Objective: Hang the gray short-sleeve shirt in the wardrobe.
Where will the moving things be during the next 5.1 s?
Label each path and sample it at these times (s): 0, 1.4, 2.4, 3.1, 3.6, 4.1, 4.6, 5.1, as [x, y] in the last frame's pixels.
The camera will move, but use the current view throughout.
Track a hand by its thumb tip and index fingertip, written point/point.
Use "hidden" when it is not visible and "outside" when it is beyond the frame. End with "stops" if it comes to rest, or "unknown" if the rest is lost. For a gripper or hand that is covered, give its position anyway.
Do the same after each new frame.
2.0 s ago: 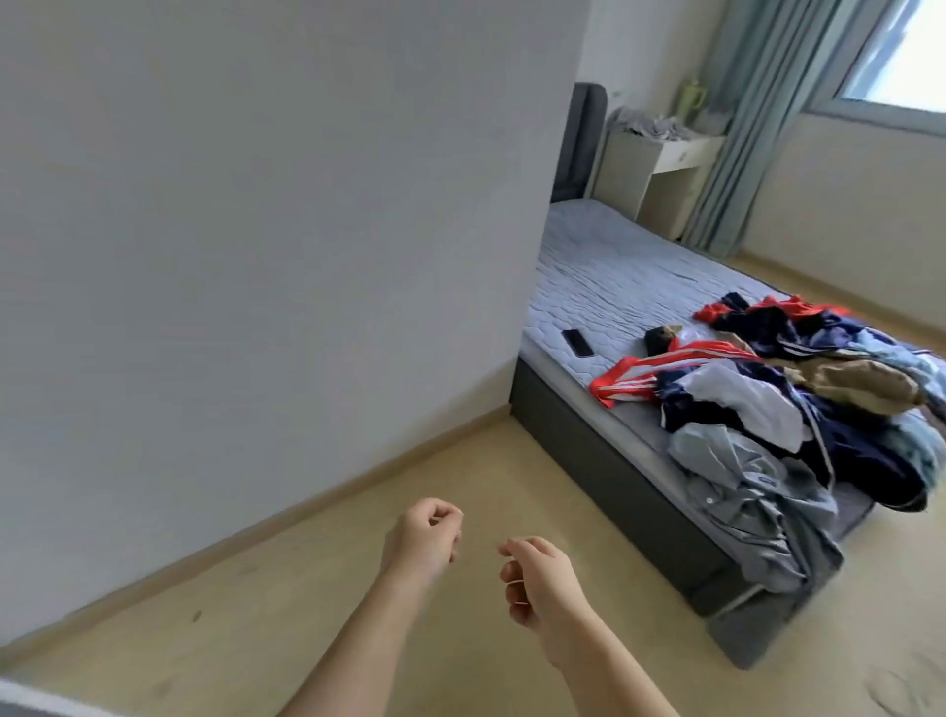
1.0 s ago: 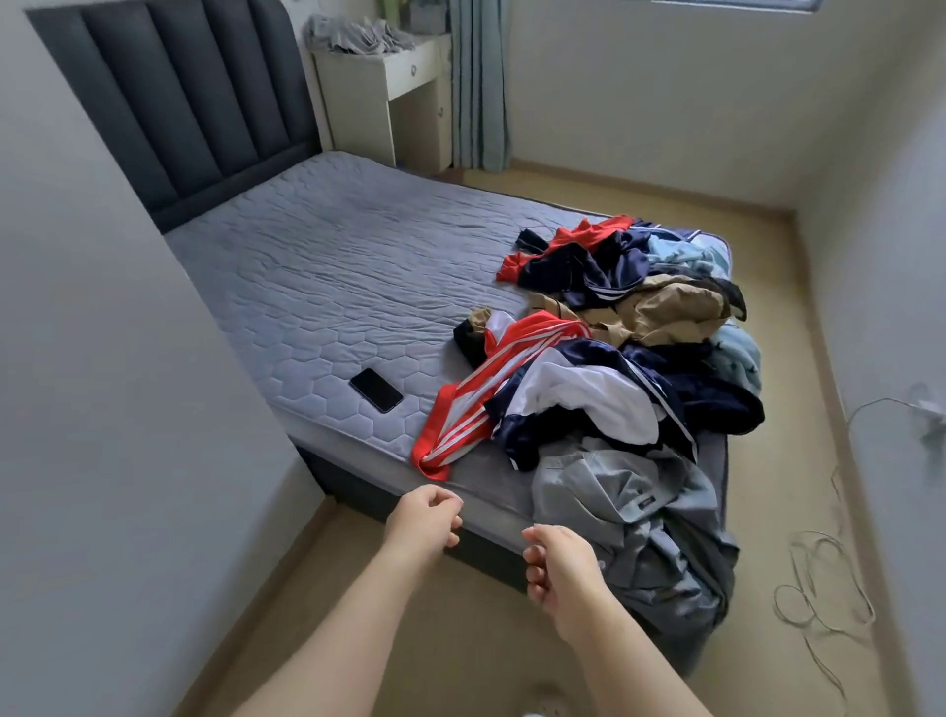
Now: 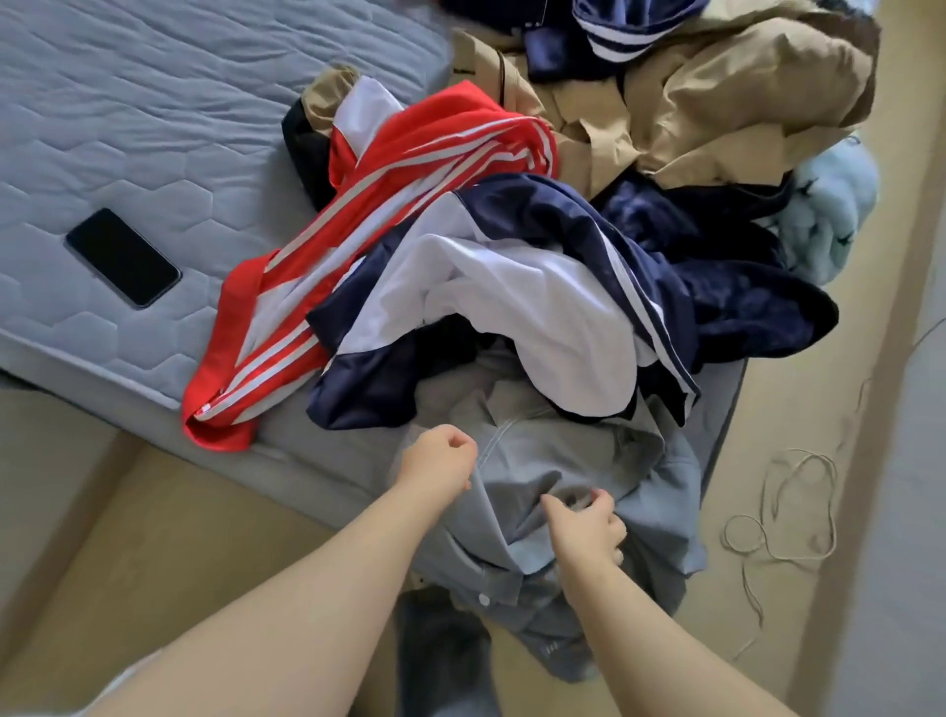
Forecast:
gray short-sleeve shirt: [554, 495] [64, 445] hidden hidden hidden hidden hidden hidden

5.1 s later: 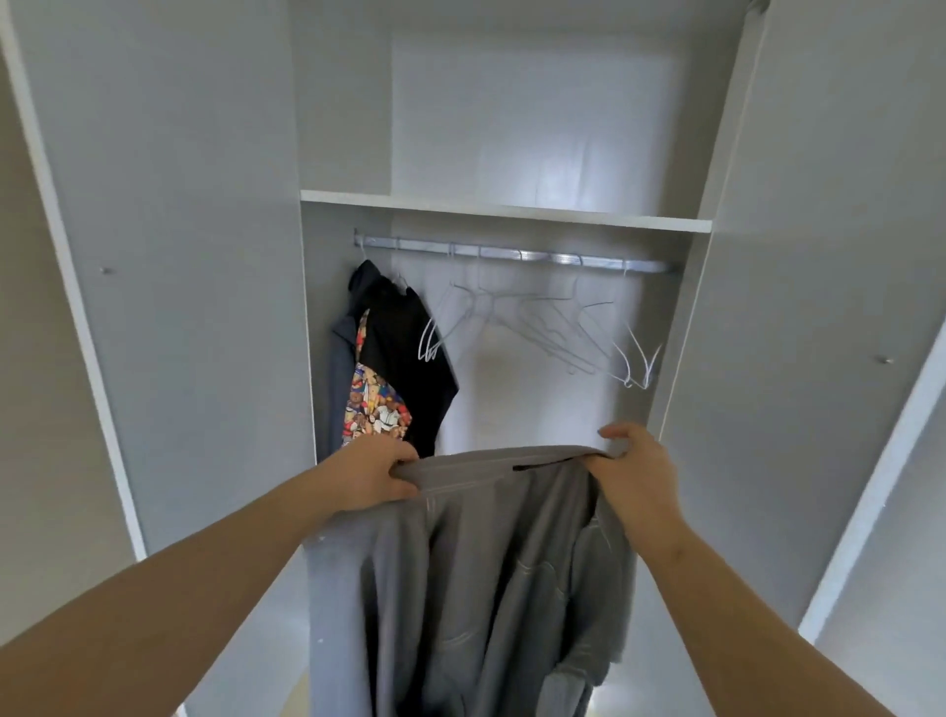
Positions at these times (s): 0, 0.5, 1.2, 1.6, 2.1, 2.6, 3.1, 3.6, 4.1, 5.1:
gray short-sleeve shirt: [473, 584] [465, 446] [341, 364] [327, 350] [348, 349] [350, 348] [346, 355] [352, 356] [351, 359] [404, 371]
white wire hanger: [443, 325] [443, 325] [443, 325] [443, 325] [423, 318] [425, 311] [444, 311] [452, 309] [444, 297] [453, 342]
left hand: [419, 483]/[406, 477] [379, 364]/[375, 376] [335, 274]/[345, 284] [333, 277]/[338, 286] [346, 283]/[351, 292] [342, 288]/[348, 296] [341, 290]/[348, 300] [348, 292]/[354, 303] [344, 296]/[350, 306] [407, 274]/[419, 291]
right hand: [586, 452]/[594, 430] [502, 379]/[503, 377] [418, 331]/[406, 329] [410, 320]/[422, 308] [411, 303]/[432, 303] [398, 305]/[423, 293] [427, 328]/[429, 316] [452, 311]/[454, 311] [441, 292]/[436, 293] [497, 363]/[497, 362]

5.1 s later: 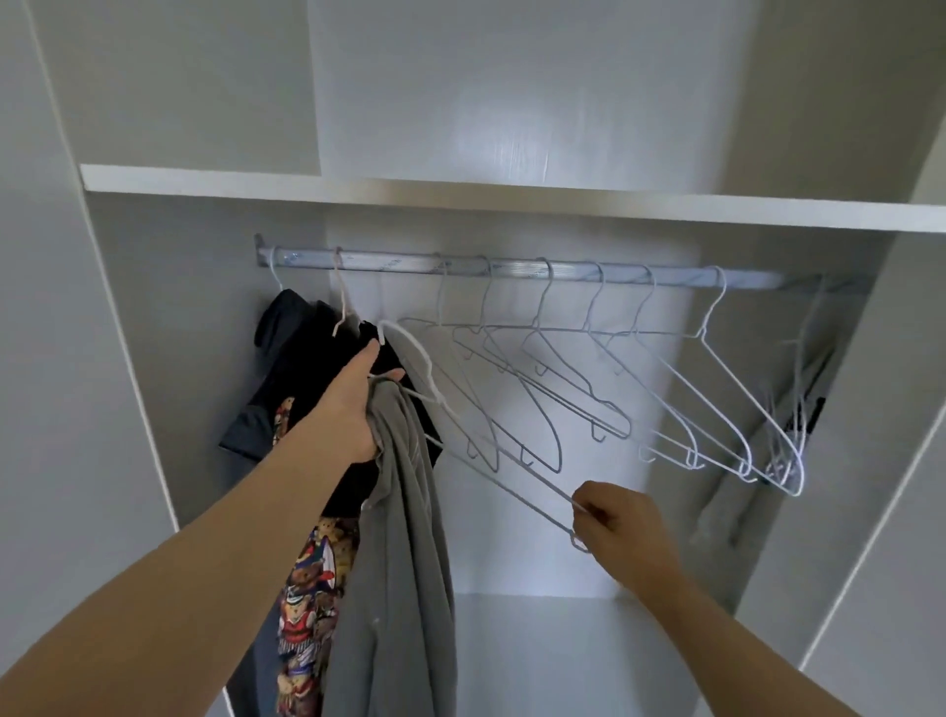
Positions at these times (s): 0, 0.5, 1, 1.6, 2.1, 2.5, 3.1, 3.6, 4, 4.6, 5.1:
gray short-sleeve shirt: [396, 569] [475, 578] [416, 566] [307, 572] [336, 587] [355, 597] [332, 551] [297, 510] [316, 519] [407, 538] [447, 539]
white wire hanger: [473, 444] [494, 450] [539, 494] [505, 506] [454, 536] [463, 531] [430, 386] [381, 323] [335, 353] [435, 442] [469, 406]
left hand: [385, 342]/[413, 377] [494, 392]/[486, 429] [419, 434]/[419, 398] [311, 385]/[315, 389] [402, 413]/[408, 416] [433, 466]/[412, 482] [366, 338]/[360, 337] [300, 270]/[306, 275] [244, 287]/[221, 307] [394, 376]/[358, 376] [438, 340]/[394, 371]
right hand: [587, 521]/[593, 529] [605, 497]/[602, 492] [560, 431]/[551, 452] [520, 453]/[545, 485] [448, 464]/[437, 464] [462, 441]/[474, 465] [442, 426]/[461, 440] [432, 524]/[429, 525] [483, 430]/[477, 446] [582, 425]/[585, 442] [608, 352]/[596, 367]

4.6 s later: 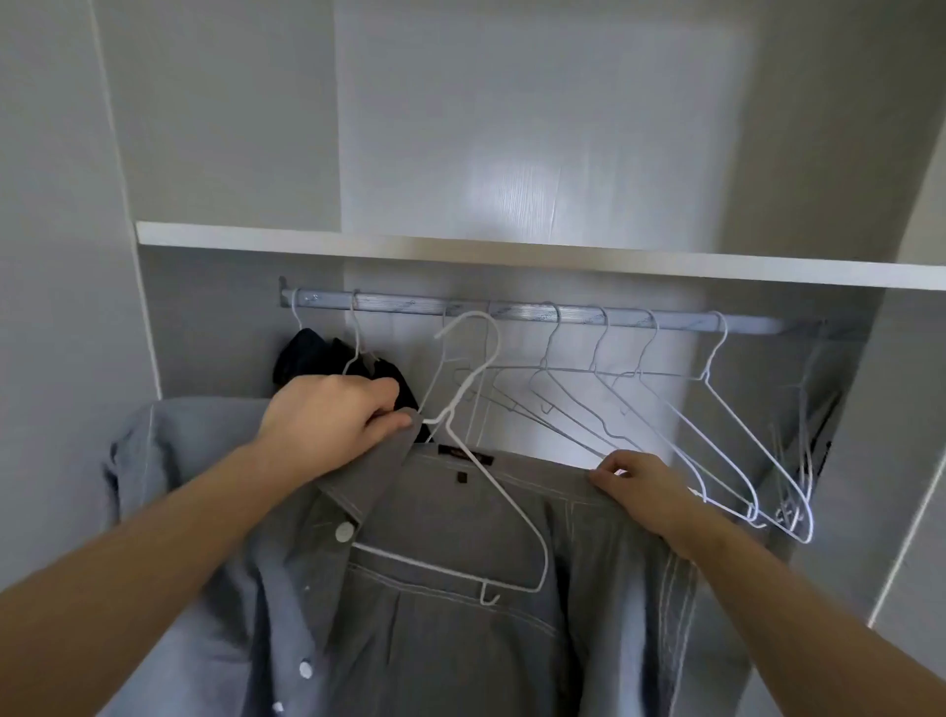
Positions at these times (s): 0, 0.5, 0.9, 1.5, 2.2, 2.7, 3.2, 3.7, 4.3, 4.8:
gray short-sleeve shirt: [414, 577] [456, 578] [442, 579] [440, 586] [444, 585] [430, 592] [447, 587] [470, 594] [498, 623] [530, 610]
white wire hanger: [443, 480] [482, 446] [460, 460] [458, 481] [449, 481] [454, 481] [504, 463] [502, 484] [477, 527] [511, 486]
black printed T-shirt: [377, 377] [377, 377] [377, 377] [377, 377] [377, 377] [377, 377] [377, 377] [377, 377] [377, 377] [328, 508]
left hand: [406, 415]/[372, 415] [448, 382]/[406, 411] [424, 427]/[402, 435] [428, 453]/[431, 459] [402, 445]/[408, 445] [415, 484]/[419, 465] [438, 446]/[416, 451] [445, 466]/[428, 463] [374, 498]/[375, 468] [311, 499]/[314, 489]
right hand: [586, 465]/[589, 482] [610, 395]/[598, 409] [528, 443]/[516, 462] [528, 425]/[523, 461] [482, 447]/[527, 478] [488, 449]/[535, 478] [530, 385]/[533, 447] [555, 433]/[566, 487] [531, 516]/[532, 545] [566, 502]/[566, 514]

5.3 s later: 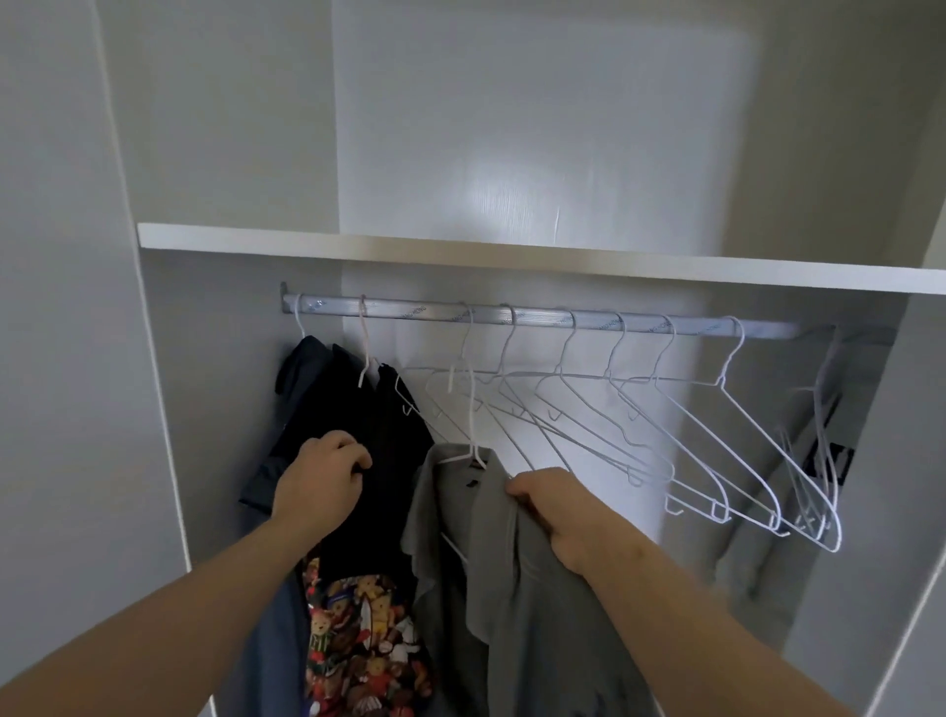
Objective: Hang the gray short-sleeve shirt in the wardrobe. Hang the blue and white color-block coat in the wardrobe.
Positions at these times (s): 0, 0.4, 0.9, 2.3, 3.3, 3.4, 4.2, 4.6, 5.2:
gray short-sleeve shirt: [517, 606] [453, 499] [427, 498] [437, 595] hidden hidden hidden hidden hidden
white wire hanger: [470, 466] [433, 346] [422, 360] [431, 352] hidden hidden hidden hidden hidden
black printed T-shirt: [362, 540] [346, 489] [349, 486] [356, 490] hidden hidden hidden hidden hidden
left hand: [358, 462]/[367, 453] [349, 446]/[349, 403] [368, 458]/[364, 421] [464, 466]/[472, 458] unknown
right hand: [506, 491]/[498, 501] [450, 386]/[439, 388] [439, 410]/[426, 407] [492, 476]/[489, 466] unknown

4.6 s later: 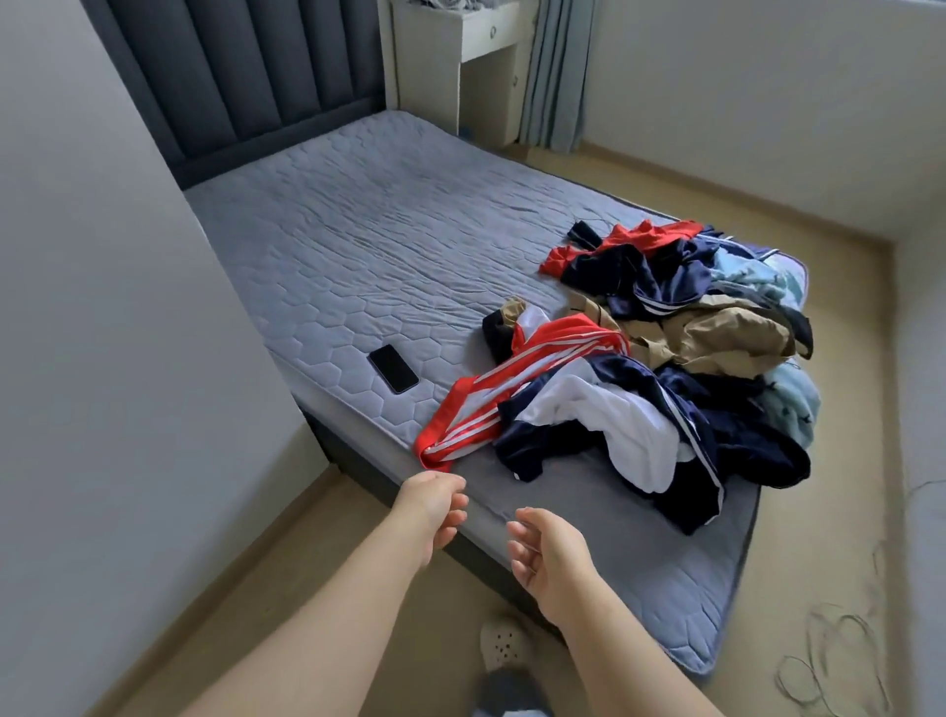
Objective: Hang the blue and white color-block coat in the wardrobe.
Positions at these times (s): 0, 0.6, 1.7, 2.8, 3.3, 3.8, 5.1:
navy and white color-block coat: [613, 429] [613, 429] [574, 433] [583, 446] [568, 464] [536, 402] hidden
left hand: [460, 475]/[466, 482] [519, 393]/[525, 395] [483, 411]/[477, 413] [496, 430]/[470, 414] [516, 429]/[514, 421] [510, 320]/[508, 318] unknown
right hand: [517, 520]/[509, 519] [587, 419]/[587, 413] [587, 433]/[583, 424] [563, 432]/[555, 422] [575, 434]/[569, 431] [527, 333]/[512, 324] unknown

